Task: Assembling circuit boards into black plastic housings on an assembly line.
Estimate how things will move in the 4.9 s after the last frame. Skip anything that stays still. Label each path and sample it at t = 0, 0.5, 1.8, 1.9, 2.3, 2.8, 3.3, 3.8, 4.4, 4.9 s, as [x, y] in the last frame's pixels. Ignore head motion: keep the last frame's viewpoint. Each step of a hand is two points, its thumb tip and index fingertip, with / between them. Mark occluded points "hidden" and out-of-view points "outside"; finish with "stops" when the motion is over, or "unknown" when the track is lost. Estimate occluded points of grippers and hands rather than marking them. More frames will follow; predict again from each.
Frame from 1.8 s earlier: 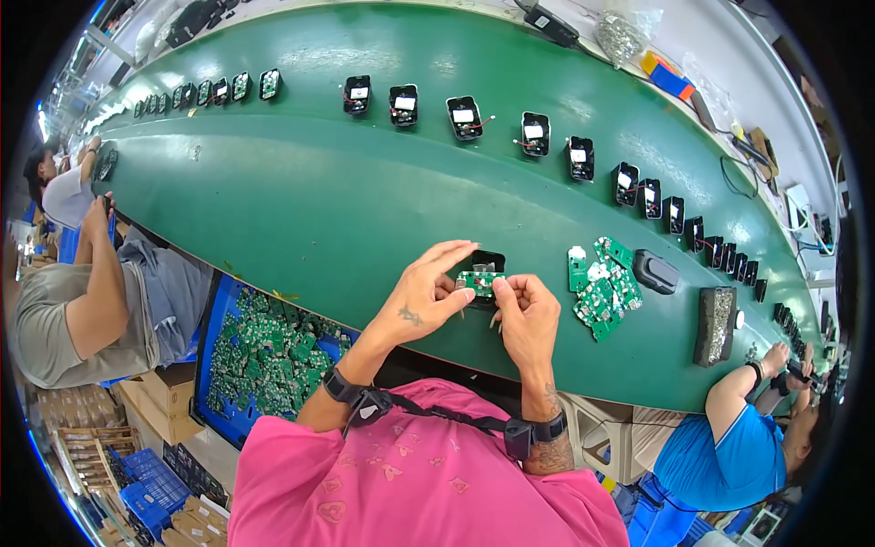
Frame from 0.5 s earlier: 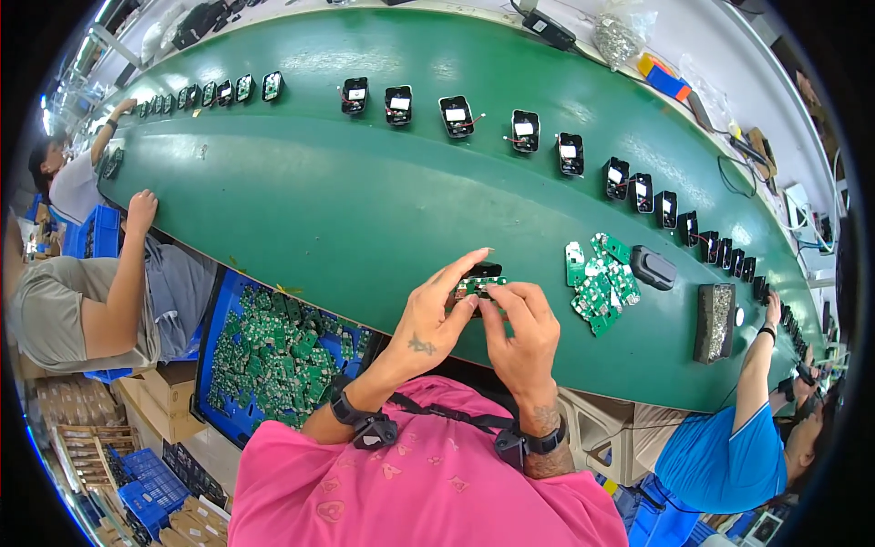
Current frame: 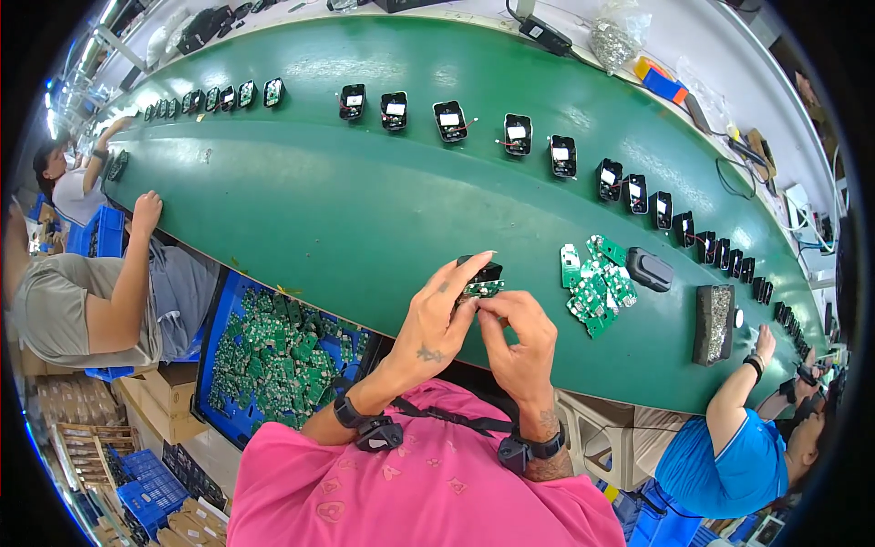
black plastic housing: [477, 275] [477, 280] [504, 285] [507, 283] [503, 283] [509, 281] [512, 280] [518, 289] stops
green circuit board: [483, 289] hidden [511, 302] [513, 300] [516, 300] [518, 299] [518, 299] [523, 306] [525, 310] [529, 312]
left hand: [470, 299]/[488, 252] [475, 309]/[502, 262] [501, 319]/[511, 271] [496, 316]/[515, 274] [496, 314]/[520, 281] [501, 315]/[516, 272] [503, 311]/[514, 272] [513, 319]/[523, 275] [514, 322]/[522, 276] [509, 326]/[532, 280]
right hand: [483, 313]/[483, 298] [495, 307]/[500, 303] [513, 313]/[516, 302] [518, 308]/[518, 303] [524, 301]/[514, 301] [522, 312]/[516, 298] [531, 305]/[532, 305] [535, 311]/[530, 307] [543, 314]/[541, 320] [534, 328]/[538, 324]

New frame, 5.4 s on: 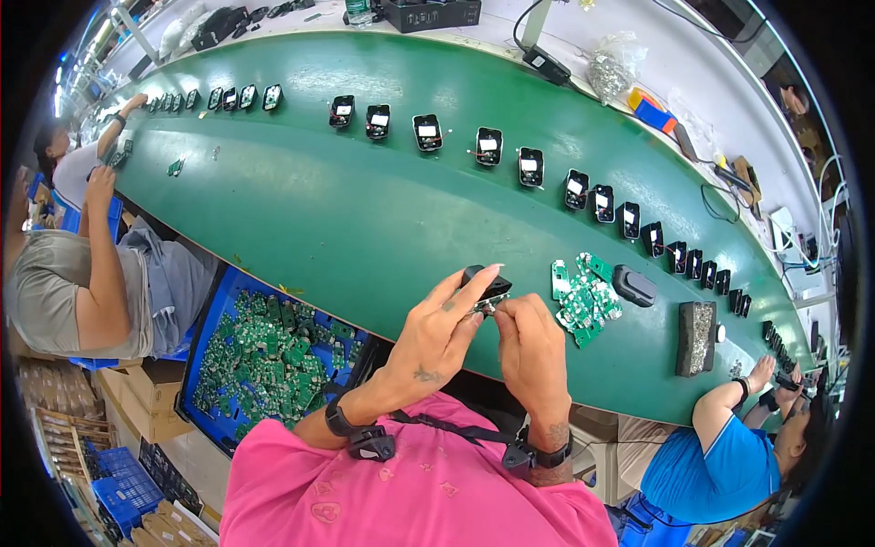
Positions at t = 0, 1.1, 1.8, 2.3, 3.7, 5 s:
black plastic housing: [485, 284] [497, 291] [501, 296] [519, 309] [514, 319] [537, 322]
green circuit board: [491, 302] [501, 310] [522, 307] [517, 325] [512, 323] [535, 351]
left hand: [475, 316]/[494, 266] [488, 322]/[505, 270] [487, 330]/[526, 282] [501, 337]/[527, 280] [505, 336]/[515, 283] [523, 342]/[547, 292]
right hand: [499, 315]/[503, 312] [505, 325]/[506, 322] [515, 330]/[517, 329] [521, 338]/[523, 342] [537, 329]/[538, 332] [554, 341]/[553, 355]

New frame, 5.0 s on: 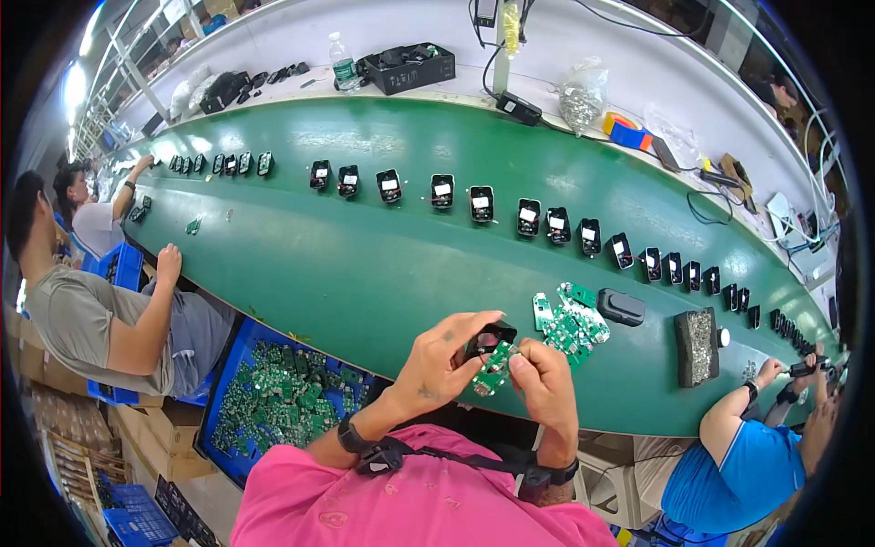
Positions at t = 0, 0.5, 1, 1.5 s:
green circuit board: [495, 368] [498, 351] [500, 350] [496, 343]
left hand: [481, 359]/[496, 313] [475, 349]/[499, 308] [480, 358]/[499, 319] [488, 340]/[492, 314]
right hand: [511, 357]/[514, 371] [504, 350]/[502, 362] [505, 348]/[508, 369] [501, 342]/[506, 342]

